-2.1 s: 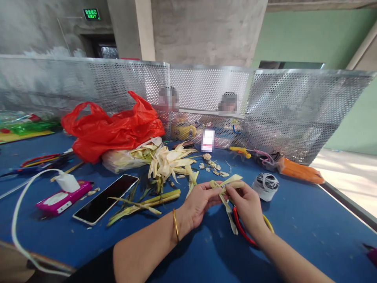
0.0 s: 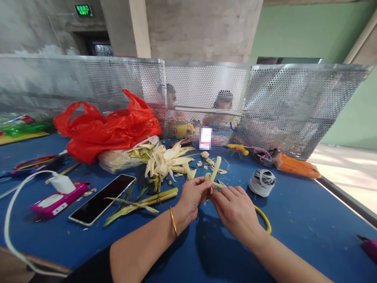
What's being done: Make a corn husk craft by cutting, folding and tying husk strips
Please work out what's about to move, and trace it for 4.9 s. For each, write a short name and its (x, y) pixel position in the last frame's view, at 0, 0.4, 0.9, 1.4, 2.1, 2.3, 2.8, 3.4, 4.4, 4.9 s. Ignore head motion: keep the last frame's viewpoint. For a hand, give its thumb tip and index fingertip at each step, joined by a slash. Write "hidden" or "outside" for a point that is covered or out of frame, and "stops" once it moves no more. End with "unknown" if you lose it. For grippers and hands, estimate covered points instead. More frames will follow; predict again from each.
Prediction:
woven corn husk strips: (210, 182) (212, 182) (219, 186) (217, 184) (219, 185) (219, 186) (219, 187) (227, 204) (214, 187) (210, 185)
left hand: (216, 182)/(212, 182) (215, 181)/(214, 182) (221, 186)/(218, 188) (218, 185)/(216, 185) (218, 188)/(218, 187) (219, 188)/(219, 187) (217, 190)/(220, 194) (223, 208)/(227, 218) (222, 191)/(218, 196) (221, 184)/(217, 187)
right hand: (215, 197)/(212, 199) (225, 179)/(222, 181) (224, 181)/(223, 187) (223, 189)/(224, 199) (224, 191)/(227, 201) (225, 192)/(228, 200) (221, 188)/(222, 188) (229, 180)/(230, 186) (212, 206)/(209, 208) (209, 221)/(206, 224)

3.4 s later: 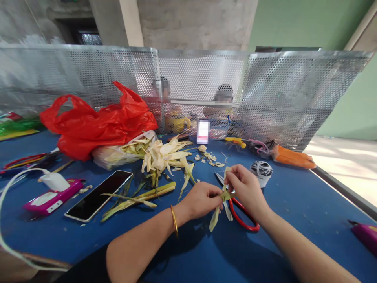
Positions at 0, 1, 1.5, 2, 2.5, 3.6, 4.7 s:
woven corn husk strips: (224, 196) (211, 180) (208, 178) (208, 175) (214, 184) (220, 196) (212, 175)
left hand: (220, 199)/(225, 210) (219, 183)/(216, 188) (218, 177)/(215, 180) (215, 173)/(214, 176) (224, 186)/(222, 186) (229, 193)/(230, 206) (222, 178)/(221, 176)
right hand: (226, 173)/(228, 178) (210, 199)/(206, 201) (207, 212)/(204, 215) (215, 182)/(220, 192) (218, 176)/(218, 183) (217, 181)/(217, 183) (213, 186)/(214, 195)

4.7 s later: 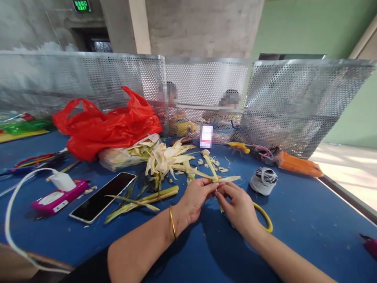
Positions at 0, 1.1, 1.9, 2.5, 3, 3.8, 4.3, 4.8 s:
woven corn husk strips: (216, 180) (215, 184) (226, 202) (221, 184) (221, 181) (220, 181) (216, 180) (220, 179)
left hand: (226, 184)/(225, 182) (222, 185)/(218, 193) (231, 204)/(227, 213) (221, 183)/(226, 185) (222, 179)/(228, 186) (221, 178)/(225, 185) (222, 180)/(223, 185) (223, 179)/(224, 189)
right hand: (217, 192)/(218, 201) (226, 185)/(229, 193) (224, 184)/(224, 190) (222, 186)/(220, 195) (222, 185)/(216, 192) (219, 187)/(214, 185) (218, 191)/(218, 193) (219, 191)/(219, 194)

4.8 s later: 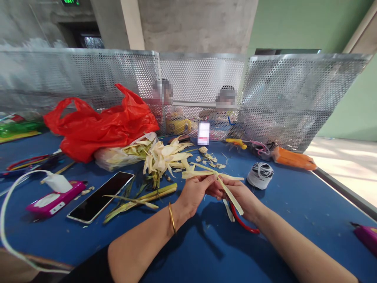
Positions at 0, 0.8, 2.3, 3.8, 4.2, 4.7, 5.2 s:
woven corn husk strips: (217, 175) (217, 172) (215, 173) (215, 184) (224, 179) (223, 191) (217, 181)
left hand: (220, 175)/(221, 184) (216, 178)/(220, 174) (221, 179)/(220, 175) (221, 183)/(218, 184) (217, 180)/(226, 179) (228, 190)/(226, 196) (220, 182)/(220, 183)
right hand: (216, 187)/(216, 189) (224, 176)/(224, 183) (219, 183)/(221, 188) (226, 173)/(228, 184) (230, 169)/(228, 176) (218, 181)/(219, 186) (228, 171)/(230, 167)

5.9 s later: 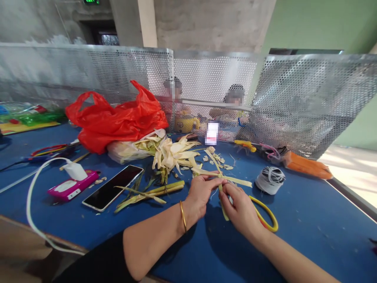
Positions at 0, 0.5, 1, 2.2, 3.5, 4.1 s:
left hand: (227, 180)/(222, 173) (226, 180)/(221, 174) (226, 181)/(227, 174) (229, 180)/(230, 181) stops
right hand: (221, 191)/(223, 202) (219, 189)/(222, 201) (233, 179)/(231, 186) (228, 184)/(226, 191) (229, 188)/(227, 190) (220, 200)/(214, 198)

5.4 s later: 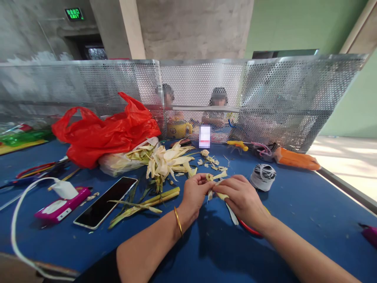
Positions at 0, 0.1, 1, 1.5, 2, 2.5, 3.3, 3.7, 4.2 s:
woven corn husk strips: (213, 183) (217, 183) (217, 181) (212, 177) (217, 181) (219, 183) (222, 187) (224, 194) (231, 200)
left hand: (219, 183)/(214, 178) (223, 186)/(219, 182) (225, 183)/(219, 183) (218, 178)/(215, 179) (221, 182)/(220, 182) (223, 185)/(220, 183) (222, 190)/(225, 189) (225, 196)/(228, 200) (238, 204)/(233, 211)
right hand: (221, 191)/(213, 193) (223, 185)/(220, 189) (222, 183)/(221, 183) (219, 186)/(216, 193) (224, 181)/(221, 185) (222, 181)/(227, 192) (223, 185)/(226, 189) (223, 185)/(223, 189) (224, 178)/(228, 187)

